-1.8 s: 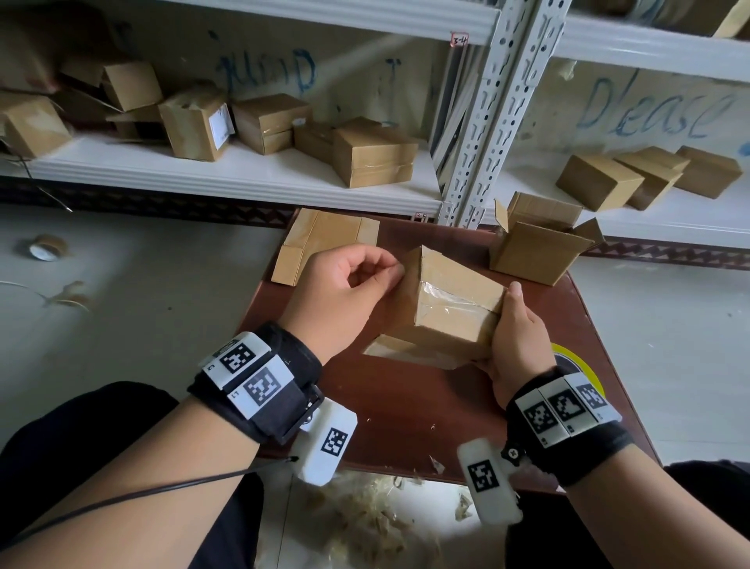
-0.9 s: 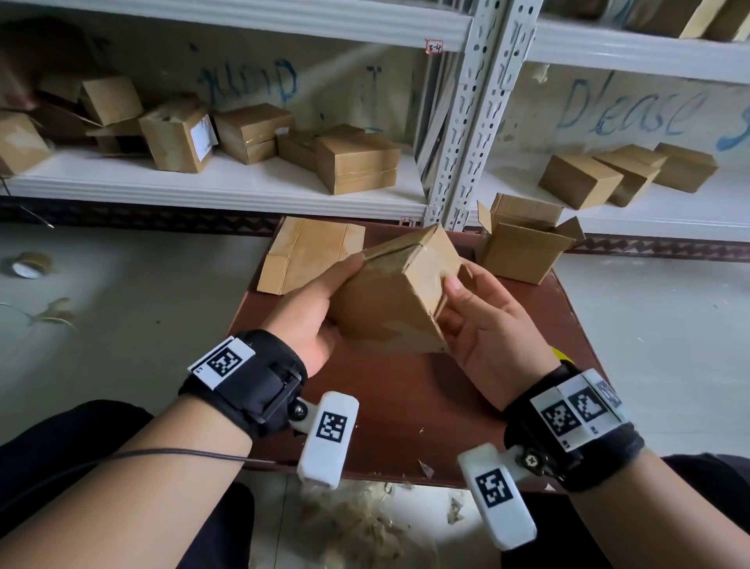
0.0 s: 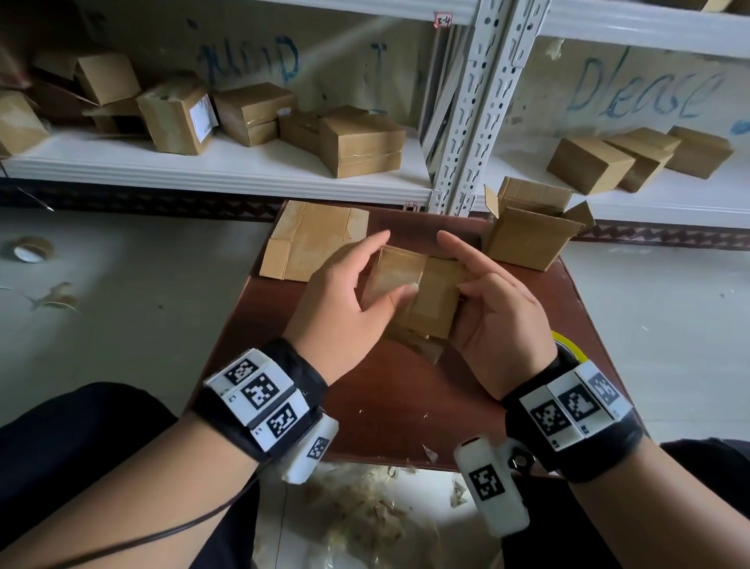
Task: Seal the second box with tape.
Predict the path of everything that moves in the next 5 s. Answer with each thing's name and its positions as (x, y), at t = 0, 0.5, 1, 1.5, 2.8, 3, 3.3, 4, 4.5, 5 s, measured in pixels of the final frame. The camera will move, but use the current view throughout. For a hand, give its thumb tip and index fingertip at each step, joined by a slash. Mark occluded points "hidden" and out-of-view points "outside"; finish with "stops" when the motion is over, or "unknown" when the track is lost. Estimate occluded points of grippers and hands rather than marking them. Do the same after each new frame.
small brown cardboard box: (416, 298) (425, 294) (423, 305) (412, 337) (420, 344) (425, 348) (425, 360) (403, 363) (391, 379) (393, 362)
strip of clear tape: (401, 282) hidden hidden hidden (410, 290) (416, 289) (411, 295) (399, 309) (398, 295) (386, 302)
left hand: (411, 287)/(390, 236) (421, 305)/(423, 265) (416, 301)/(420, 274) (412, 294)/(415, 291) (410, 295)/(394, 306) (417, 298)/(401, 307) (422, 315)/(415, 291) (394, 264)/(399, 272) (409, 276)/(409, 280) (385, 277)/(372, 263)
right hand: (461, 289)/(437, 240) (434, 279)/(441, 230) (429, 280)/(433, 241) (434, 289)/(429, 255) (427, 298)/(432, 267) (426, 297)/(437, 268) (429, 292)/(438, 268) (437, 300)/(430, 298) (380, 370)/(395, 291) (393, 351)/(403, 297)

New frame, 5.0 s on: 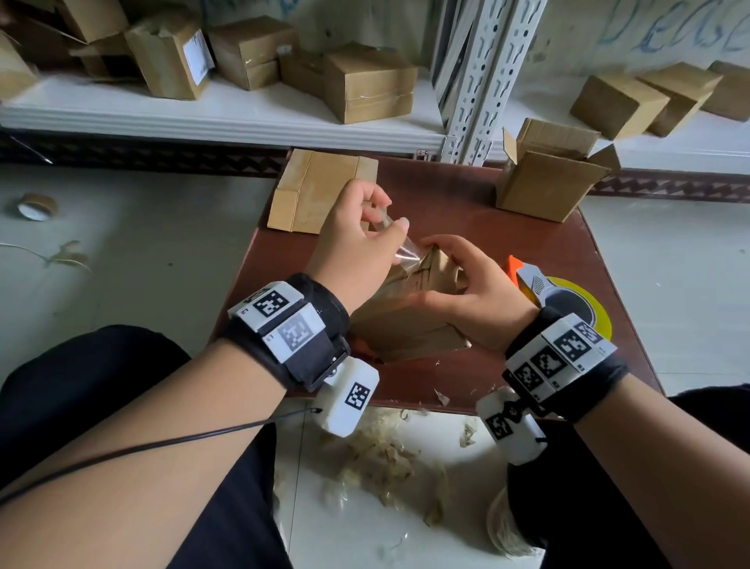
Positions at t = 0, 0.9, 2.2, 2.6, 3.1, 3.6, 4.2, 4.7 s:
small brown cardboard box: (408, 307) (403, 305) (380, 320) (375, 316) (372, 317) (369, 311) (366, 313) (383, 321)
strip of clear tape: (401, 245) (392, 253) (351, 283) (334, 258) (373, 260) (286, 257) (334, 243) (431, 249)
left hand: (400, 219)/(387, 204) (363, 245)/(365, 237) (303, 271)/(324, 259) (286, 235)/(302, 235) (348, 232)/(362, 242) (214, 221)/(231, 215) (309, 195)/(317, 199) (392, 218)/(405, 232)
right hand: (409, 295)/(418, 243) (402, 297)/(430, 253) (412, 323)/(412, 277) (403, 319)/(406, 311) (357, 297)/(394, 312) (403, 308)/(397, 298) (352, 308)/(392, 317) (405, 269)/(407, 308)

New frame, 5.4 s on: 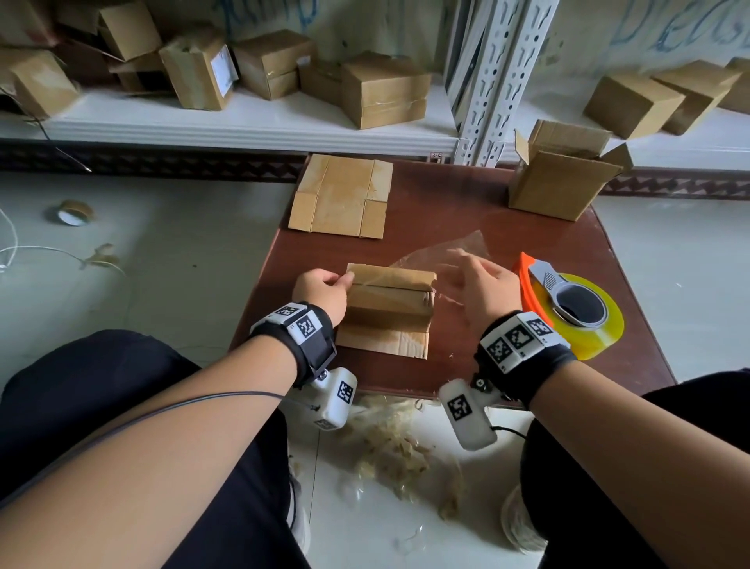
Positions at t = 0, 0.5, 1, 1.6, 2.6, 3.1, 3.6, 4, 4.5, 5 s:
small brown cardboard box: (387, 309) (390, 310) (398, 317) (419, 323) (424, 320) (426, 322) (428, 324) (431, 322) (423, 326) (423, 326)
strip of clear tape: (424, 259) (430, 283) (440, 281) (455, 279) (457, 273) (449, 262) (445, 261) (451, 261) (452, 273) (452, 272)
left hand: (348, 270)/(341, 278) (345, 269)/(337, 277) (360, 273)/(360, 247) (390, 289)/(380, 296) (391, 285)/(388, 300) (398, 285)/(395, 296) (397, 285)/(395, 295) (400, 287)/(396, 296) (391, 281)/(386, 297) (385, 278)/(380, 293)
right hand: (458, 258)/(445, 256) (467, 290)/(463, 293) (485, 281)/(476, 286) (460, 272)/(485, 275) (451, 284)/(486, 268) (435, 287)/(483, 258) (431, 282)/(482, 259) (439, 273)/(488, 262) (439, 286)/(477, 268) (441, 287)/(475, 270)

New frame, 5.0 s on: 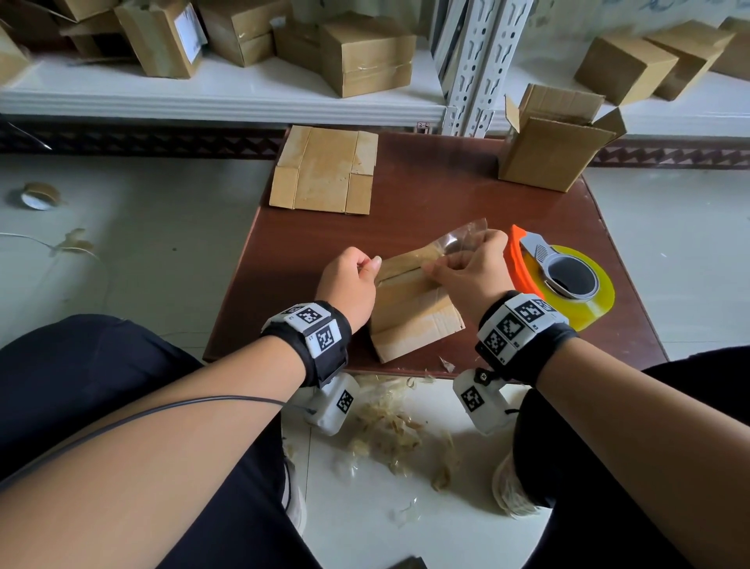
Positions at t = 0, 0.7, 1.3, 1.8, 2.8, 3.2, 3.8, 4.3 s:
strip of clear tape: (442, 246) (438, 244) (442, 242) (439, 233) (452, 242) (436, 248) (460, 256) (463, 261)
left hand: (373, 254)/(368, 270) (403, 257)/(396, 270) (397, 259)/(394, 224) (386, 259)/(398, 250) (386, 270)/(393, 270) (385, 268)/(392, 263) (383, 267)/(386, 253) (409, 291)/(402, 264)
right hand: (431, 262)/(466, 243) (421, 267)/(456, 244) (437, 258)/(472, 238) (421, 266)/(472, 215) (417, 284)/(472, 224) (434, 237)/(460, 241) (498, 214)/(496, 247) (497, 227)/(493, 246)

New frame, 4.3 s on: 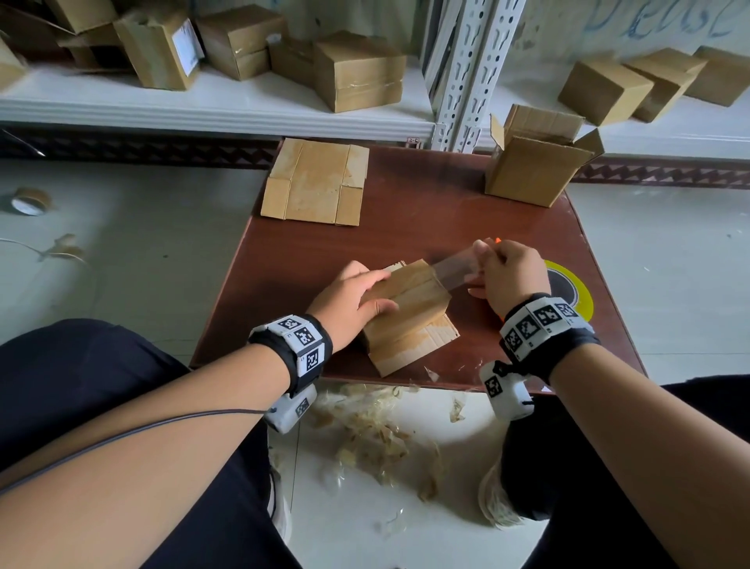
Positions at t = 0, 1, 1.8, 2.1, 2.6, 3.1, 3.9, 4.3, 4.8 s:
small brown cardboard box: (409, 314) (399, 311) (416, 254) (412, 217) (405, 211) (401, 232) (399, 229) (407, 226) (404, 233)
strip of clear tape: (448, 272) (446, 281) (450, 239) (442, 215) (428, 206) (405, 218) (404, 230) (414, 230) (407, 238)
left hand: (395, 301)/(389, 275) (390, 341)/(377, 285) (395, 292)/(384, 210) (393, 257)/(359, 147) (355, 164)/(313, 161) (385, 203)/(346, 191) (358, 180)/(360, 218) (400, 199)/(358, 191) (353, 192)/(348, 190)
right hand: (480, 241)/(476, 259) (471, 253)/(468, 282) (457, 245)/(451, 235) (474, 215)/(455, 195) (464, 199)/(452, 169) (410, 204)/(442, 220) (441, 199)/(447, 225) (445, 191)/(436, 226) (459, 185)/(447, 238)

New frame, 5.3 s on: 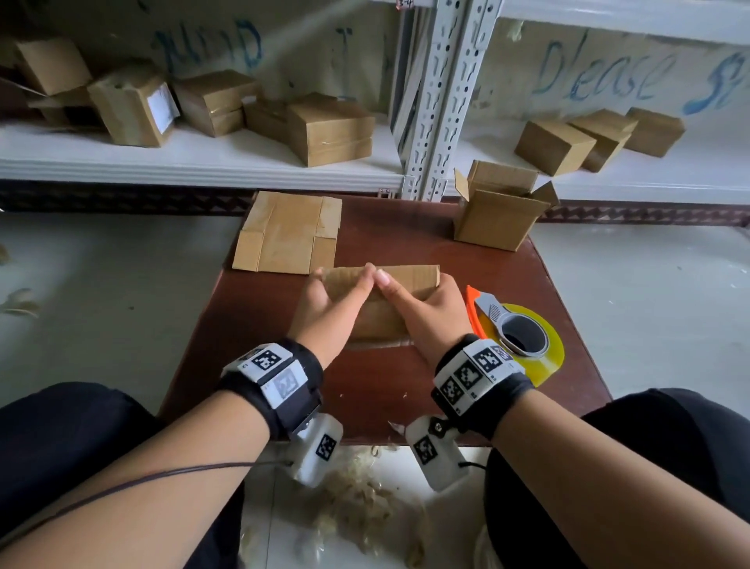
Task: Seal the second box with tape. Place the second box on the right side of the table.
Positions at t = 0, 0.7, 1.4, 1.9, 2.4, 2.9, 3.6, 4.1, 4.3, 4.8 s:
small brown cardboard box: (380, 303) (371, 279) (376, 273) (375, 276) (370, 272) (372, 268) (359, 303) (363, 296) stops
strip of clear tape: hidden hidden (378, 275) (381, 281) (371, 303) (361, 317) hidden hidden hidden hidden
left hand: (365, 269)/(355, 274) (377, 240)/(327, 251) (365, 238)/(364, 247) (351, 215)/(326, 197) (324, 234)/(336, 240) (346, 249)/(351, 243) (336, 333)/(331, 291) (326, 310)/(343, 291) (315, 269)/(312, 255) (281, 251)/(282, 245)
right hand: (375, 268)/(399, 281) (382, 252)/(388, 263) (405, 236)/(394, 251) (399, 266)/(380, 254) (378, 267)/(410, 212) (388, 311)/(422, 243) (383, 329)/(396, 318) (376, 314)/(412, 299) (388, 283)/(432, 279) (459, 256)/(456, 254)

